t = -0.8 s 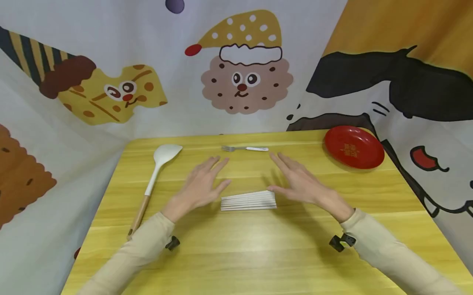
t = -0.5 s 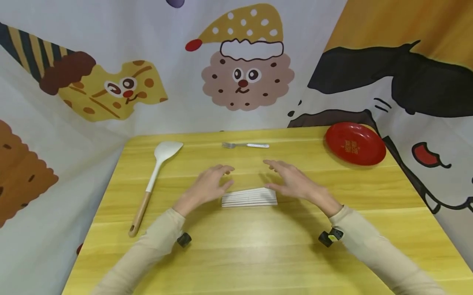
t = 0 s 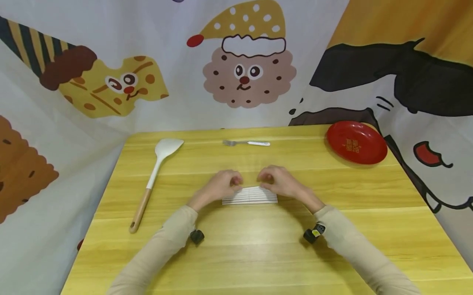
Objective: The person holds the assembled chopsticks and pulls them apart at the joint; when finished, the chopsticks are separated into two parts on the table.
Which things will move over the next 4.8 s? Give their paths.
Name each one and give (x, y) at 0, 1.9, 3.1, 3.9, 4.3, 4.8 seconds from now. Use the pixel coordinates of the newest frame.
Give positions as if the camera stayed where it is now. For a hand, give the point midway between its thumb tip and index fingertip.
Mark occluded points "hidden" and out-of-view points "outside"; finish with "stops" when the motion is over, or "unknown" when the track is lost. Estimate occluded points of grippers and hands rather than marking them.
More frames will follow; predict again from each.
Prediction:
white chopstick tip half: (236, 189) (184, 155) (227, 150) stops
white chopstick handle half: (262, 187) (302, 162) (267, 148) stops
left hand: (243, 188) (192, 156) (233, 149) (236, 152) (237, 149) (239, 167)
right hand: (260, 184) (299, 163) (265, 148) (261, 150) (263, 148) (264, 159)

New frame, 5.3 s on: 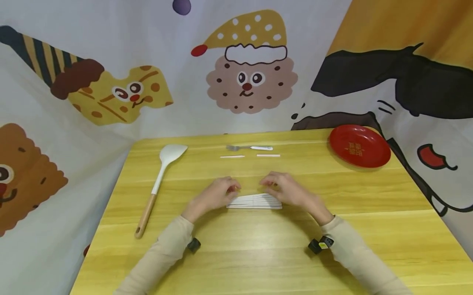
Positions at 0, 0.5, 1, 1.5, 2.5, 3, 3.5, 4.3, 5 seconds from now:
white chopstick tip half: (239, 197) (239, 196) (239, 193) (237, 176) (204, 169) (187, 166) (213, 161) (231, 162) (234, 161)
white chopstick handle half: (266, 194) (266, 193) (265, 191) (263, 175) (290, 168) (303, 165) (286, 158) (269, 160) (268, 159)
left hand: (240, 192) (244, 195) (244, 193) (244, 178) unknown
right hand: (263, 188) (260, 194) (260, 192) (256, 175) unknown

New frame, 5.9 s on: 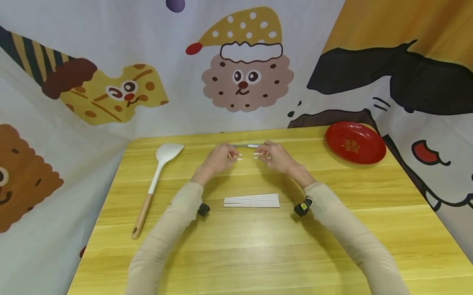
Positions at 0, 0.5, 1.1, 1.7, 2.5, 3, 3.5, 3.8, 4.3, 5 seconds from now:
white chopstick tip half: (237, 197) (237, 197) (238, 197) (238, 194) (237, 184) (235, 183) (208, 169) (191, 160) (209, 156) (229, 157)
white chopstick handle half: (265, 195) (265, 195) (264, 195) (264, 193) (262, 183) (260, 182) (314, 166) (301, 162) (289, 157) (274, 157)
left hand: (239, 159) (242, 175) (248, 195) (246, 194) (248, 186) (245, 185) unknown
right hand: (258, 155) (257, 172) (257, 194) (256, 195) (254, 185) (252, 184) (309, 165) (300, 161) (288, 156) (272, 157)

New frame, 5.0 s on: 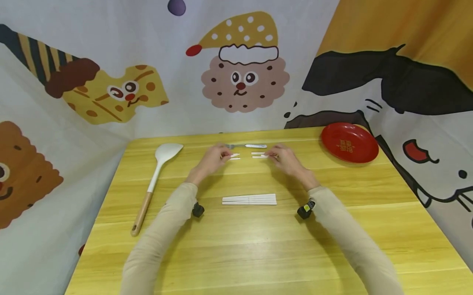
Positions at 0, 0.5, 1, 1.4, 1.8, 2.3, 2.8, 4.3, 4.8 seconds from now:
white chopstick tip half: (236, 197) (236, 197) (236, 197) (236, 197) (236, 197) (236, 197) (236, 197) (235, 191) (235, 181)
white chopstick handle half: (262, 195) (262, 195) (262, 195) (262, 195) (262, 195) (262, 195) (262, 195) (260, 190) (259, 181)
left hand: (232, 156) (237, 161) (237, 163) (235, 163) (236, 161) (235, 168) (241, 187) (242, 191) (245, 183)
right hand: (269, 156) (261, 159) (260, 161) (260, 161) (260, 160) (260, 162) (260, 177) (252, 191) (251, 182)

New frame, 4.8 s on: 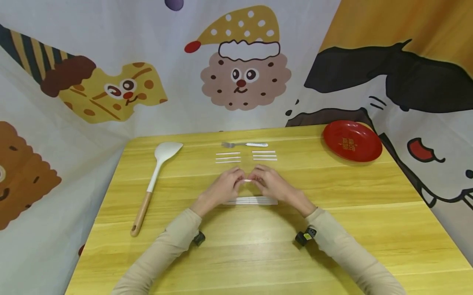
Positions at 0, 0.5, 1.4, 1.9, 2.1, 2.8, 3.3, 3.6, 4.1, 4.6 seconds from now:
white chopstick tip half: (236, 181) (223, 174) (200, 161) (209, 161) (215, 160) (228, 165) stops
white chopstick handle half: (260, 181) (299, 163) (292, 160) (284, 159) (278, 158) (266, 162) stops
right hand: (252, 182) (292, 161) (288, 159) (281, 158) (276, 158) (263, 160) (261, 163) (261, 163) (261, 163) (265, 158)

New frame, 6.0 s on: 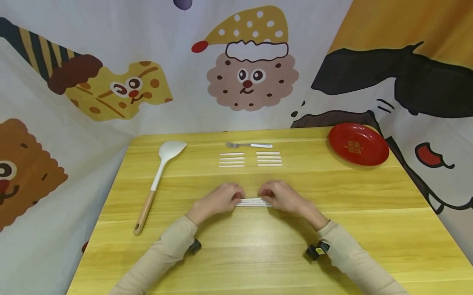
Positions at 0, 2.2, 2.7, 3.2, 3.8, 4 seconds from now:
white chopstick tip half: (239, 200) hidden (206, 167) (223, 165) (232, 169) (233, 170)
white chopstick handle half: (265, 198) hidden (297, 171) (283, 167) (273, 168) (271, 170)

